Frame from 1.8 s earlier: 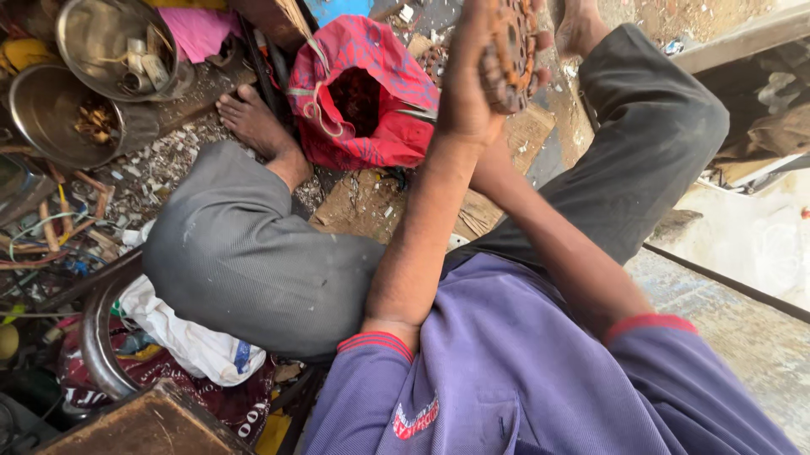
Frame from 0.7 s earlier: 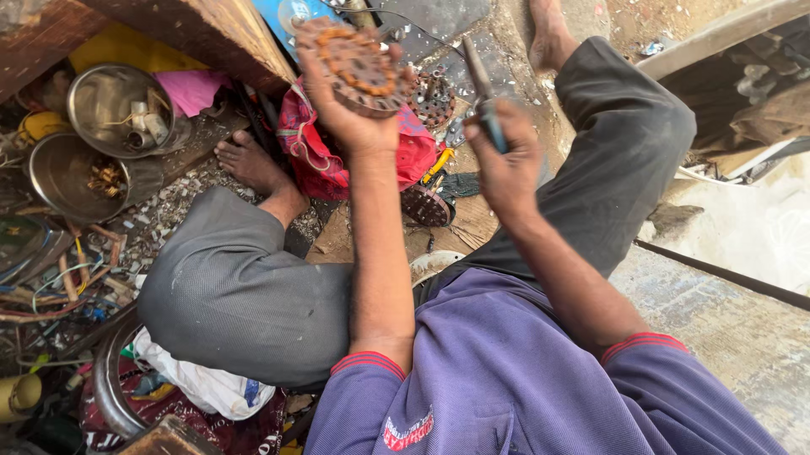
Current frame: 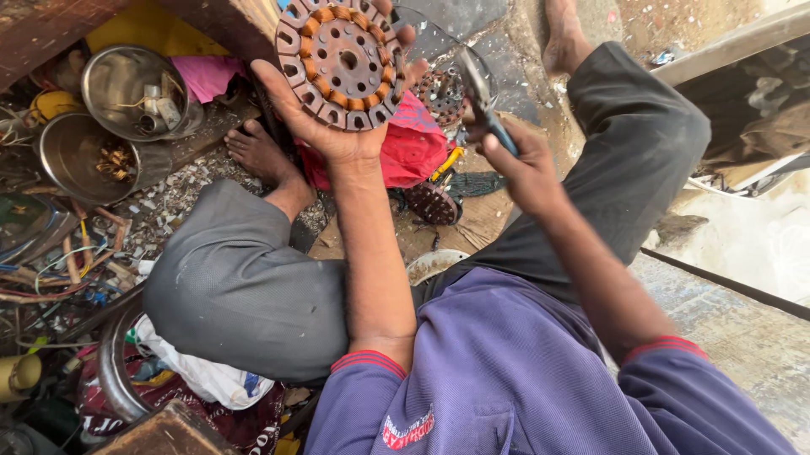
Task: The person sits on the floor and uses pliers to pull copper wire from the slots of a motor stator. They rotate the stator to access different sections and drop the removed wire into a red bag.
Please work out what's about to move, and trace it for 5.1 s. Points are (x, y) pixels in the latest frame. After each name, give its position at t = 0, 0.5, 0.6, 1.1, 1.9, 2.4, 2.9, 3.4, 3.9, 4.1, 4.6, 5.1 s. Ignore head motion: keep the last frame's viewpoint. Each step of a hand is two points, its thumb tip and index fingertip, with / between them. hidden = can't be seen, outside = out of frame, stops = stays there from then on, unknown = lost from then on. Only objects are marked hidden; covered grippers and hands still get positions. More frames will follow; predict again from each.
round motor stator with copper coils: (343, 59) (394, 67) (398, 66) (401, 75) (487, 76) (492, 69) (416, 64) (451, 66) (468, 62) (486, 50) (345, 56) (374, 31)
blue-handled needle-nose pliers: (485, 107) (497, 136) (508, 139) (470, 136) (566, 116) (541, 131) (516, 147) (509, 157) (502, 156) (520, 140) (498, 119) (384, 137)
left hand: (254, 69)/outside (297, 56)/(404, 1) (297, 55)/(408, 3) (324, 50)/(424, 3) (539, 89)/(448, 10) (528, 77)/(488, 6) (343, 54)/(429, 5) (397, 51)/(459, 6) (429, 61)/(477, 36) (460, 46)/(489, 24) (376, 33)/(362, 40) (411, 33)/(374, 8)
right hand: (484, 142)/(472, 130) (517, 168)/(506, 158) (529, 166)/(515, 165) (504, 144)/(477, 155) (554, 144)/(568, 150) (421, 158)/(414, 141) (514, 178)/(511, 179) (519, 179)/(503, 189) (531, 163)/(513, 197) (553, 128)/(535, 187) (489, 140)/(492, 150) (402, 162)/(397, 129)

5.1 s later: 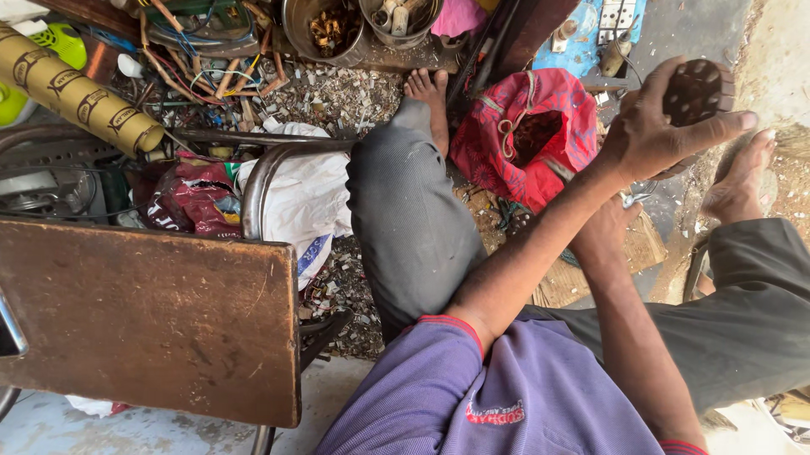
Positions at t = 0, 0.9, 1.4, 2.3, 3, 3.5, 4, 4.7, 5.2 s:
round motor stator with copper coils: (692, 101) (677, 146) (700, 202) (690, 190) (682, 185) (646, 171) (720, 192) (734, 161) (753, 165)
blue-handled needle-nose pliers: (566, 174) (723, 265) (709, 270) hidden (739, 249) (715, 265) (609, 261) (584, 272) (584, 272)
metal snips with yellow and red handles: (625, 200) (625, 200) (625, 200) (625, 200) (625, 200) (625, 200) (625, 200) (641, 221) (687, 227)
left hand: (741, 130)/(698, 84) (729, 124)/(690, 152) (750, 202)/(721, 188) (706, 145)/(710, 177) (734, 180)/(713, 190) (649, 136)/(680, 147) (717, 164)/(751, 176) (693, 118)/(770, 122) (712, 119)/(794, 126)
right hand: (562, 204)/(581, 177) (679, 252)/(681, 253) (683, 268)/(675, 276) (664, 271)/(681, 267) (718, 266)/(695, 262) (682, 282)/(660, 271) (594, 263)/(600, 273) (569, 214)/(581, 232) (626, 215)/(615, 220)

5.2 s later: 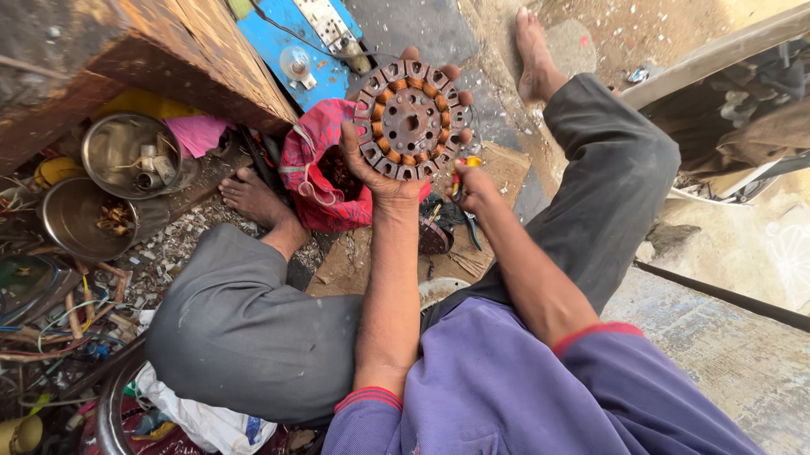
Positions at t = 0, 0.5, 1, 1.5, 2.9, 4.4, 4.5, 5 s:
round motor stator with copper coils: (410, 121) (375, 134) (369, 144) (413, 147) (416, 137) (416, 154) (403, 140) (411, 156)
metal snips with yellow and red handles: (470, 157) (512, 185) (493, 220) (512, 225) (545, 203) (536, 207) (549, 179) (531, 205)
left hand: (340, 124)/(410, 68) (298, 136)/(367, 74) (287, 146)/(366, 78) (339, 146)/(420, 87) (371, 105)/(386, 123) (377, 120)/(385, 114) (362, 114)/(372, 108) (378, 110)/(386, 135)
right hand: (455, 158)/(452, 167) (519, 235)/(512, 211) (523, 267)/(509, 245) (528, 275)/(519, 253) (562, 255)/(557, 243) (561, 222)/(578, 200) (558, 221)/(582, 202) (559, 247)/(555, 231)

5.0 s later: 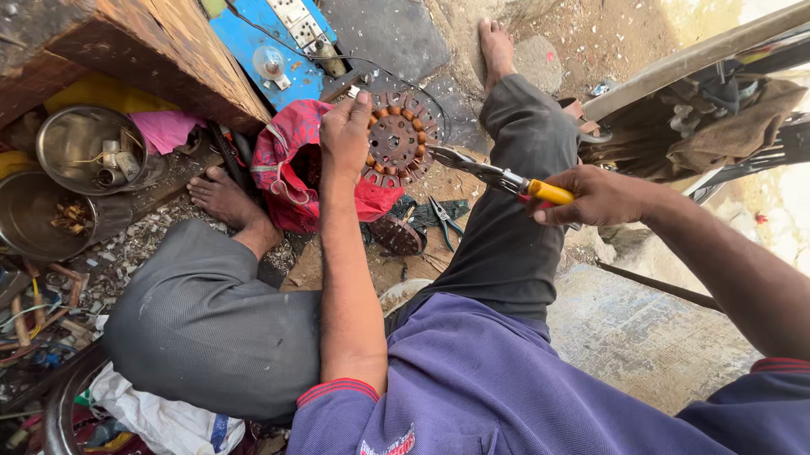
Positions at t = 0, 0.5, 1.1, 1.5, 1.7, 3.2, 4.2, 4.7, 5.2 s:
round motor stator with copper coils: (395, 140) (397, 142) (394, 140) (405, 113) (407, 116) (392, 115) (395, 119) (412, 120) (413, 130)
metal snips with yellow and red handles: (509, 181) (508, 178) (485, 183) (486, 178) (491, 190) (496, 182) (499, 180) (500, 184) (486, 190)
left hand: (363, 95)/(370, 121) (369, 97)/(376, 121) (370, 88)/(381, 89) (377, 94)/(382, 98) (355, 99)/(380, 95) (350, 90)/(387, 79) (356, 82)/(375, 101) (371, 91)/(379, 96) (377, 90)/(387, 111)
right hand: (536, 221)/(531, 210) (538, 217)/(530, 211) (501, 218)/(518, 203) (497, 223)/(513, 198) (504, 227)/(505, 217) (513, 187)/(523, 180) (519, 222)/(512, 216) (510, 228)/(512, 211) (498, 224)/(499, 210)

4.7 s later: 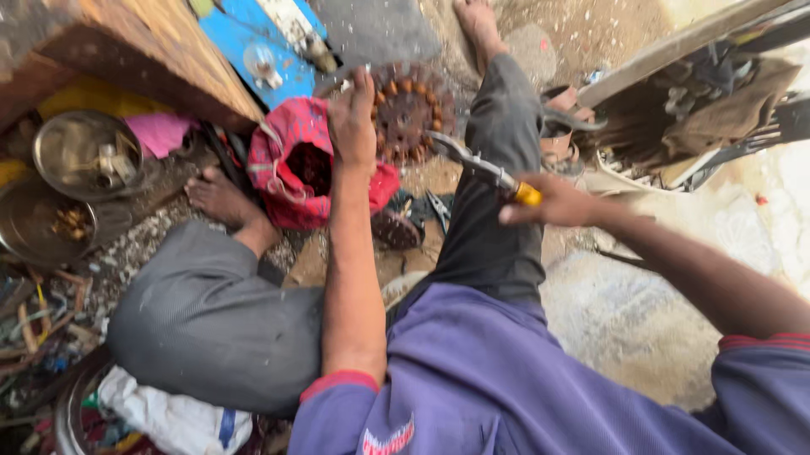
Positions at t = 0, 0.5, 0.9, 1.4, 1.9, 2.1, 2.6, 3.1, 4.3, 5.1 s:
round motor stator with copper coils: (406, 115) (408, 125) (393, 141) (398, 119) (394, 116) (401, 127) (400, 118) (393, 133) (386, 108) (389, 116)
metal snips with yellow and red handles: (496, 176) (483, 183) (472, 181) (481, 165) (490, 174) (486, 171) (482, 166) (476, 167) (476, 158) (470, 170)
left hand: (365, 87)/(373, 93) (371, 86)/(381, 107) (358, 92)/(361, 98) (363, 75)/(368, 100) (341, 82)/(367, 83) (380, 85)/(377, 109) (364, 80)/(373, 93) (356, 87)/(364, 106) (336, 82)/(360, 95) (348, 77)/(366, 90)
right hand: (507, 219)/(509, 202) (496, 216)/(497, 202) (485, 208)/(494, 192) (485, 191)/(504, 173) (507, 221)/(502, 187) (513, 189)/(519, 173) (506, 193)/(510, 167) (496, 181)/(521, 161) (492, 201)/(505, 194) (483, 201)/(497, 185)

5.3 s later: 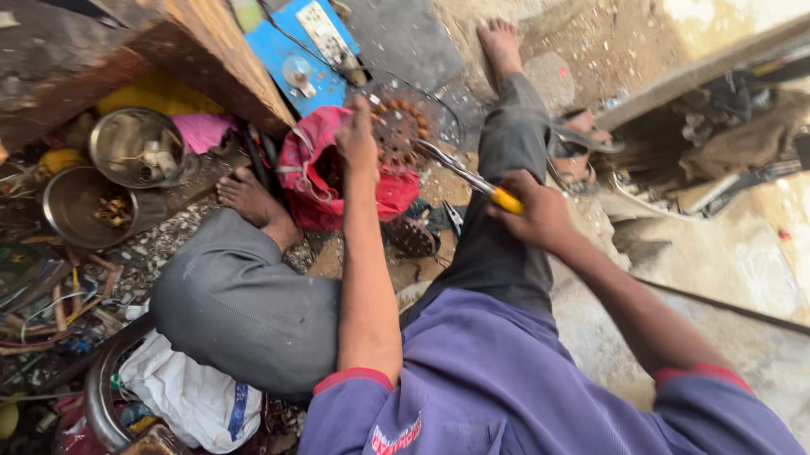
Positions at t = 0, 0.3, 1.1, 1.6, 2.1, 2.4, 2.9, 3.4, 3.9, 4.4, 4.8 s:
round motor stator with copper coils: (396, 134) (427, 145) (415, 128) (415, 147) (406, 116) (385, 142) (413, 148) (397, 156) (411, 177) (428, 158) (431, 155)
metal snips with yellow and red handles: (477, 181) (493, 198) (476, 172) (480, 183) (470, 161) (455, 180) (486, 190) (506, 158) (450, 130) (476, 146) (481, 138)
left hand: (358, 96)/(375, 111) (400, 104)/(409, 120) (379, 94)/(384, 92) (384, 102)/(388, 132) (366, 94)/(383, 99) (351, 121)/(361, 127) (375, 111)/(383, 135) (365, 127)/(374, 142) (397, 128)/(401, 140) (308, 163)/(266, 120) (281, 222)/(250, 179)
right hand: (491, 211)/(503, 186) (501, 222)/(517, 212) (497, 197)/(517, 191) (490, 204)/(514, 197) (483, 196)/(512, 178) (470, 214)/(488, 203) (505, 215)/(515, 201) (503, 188)/(518, 187) (437, 147)/(432, 161) (455, 141)/(450, 146) (450, 134)/(448, 138)

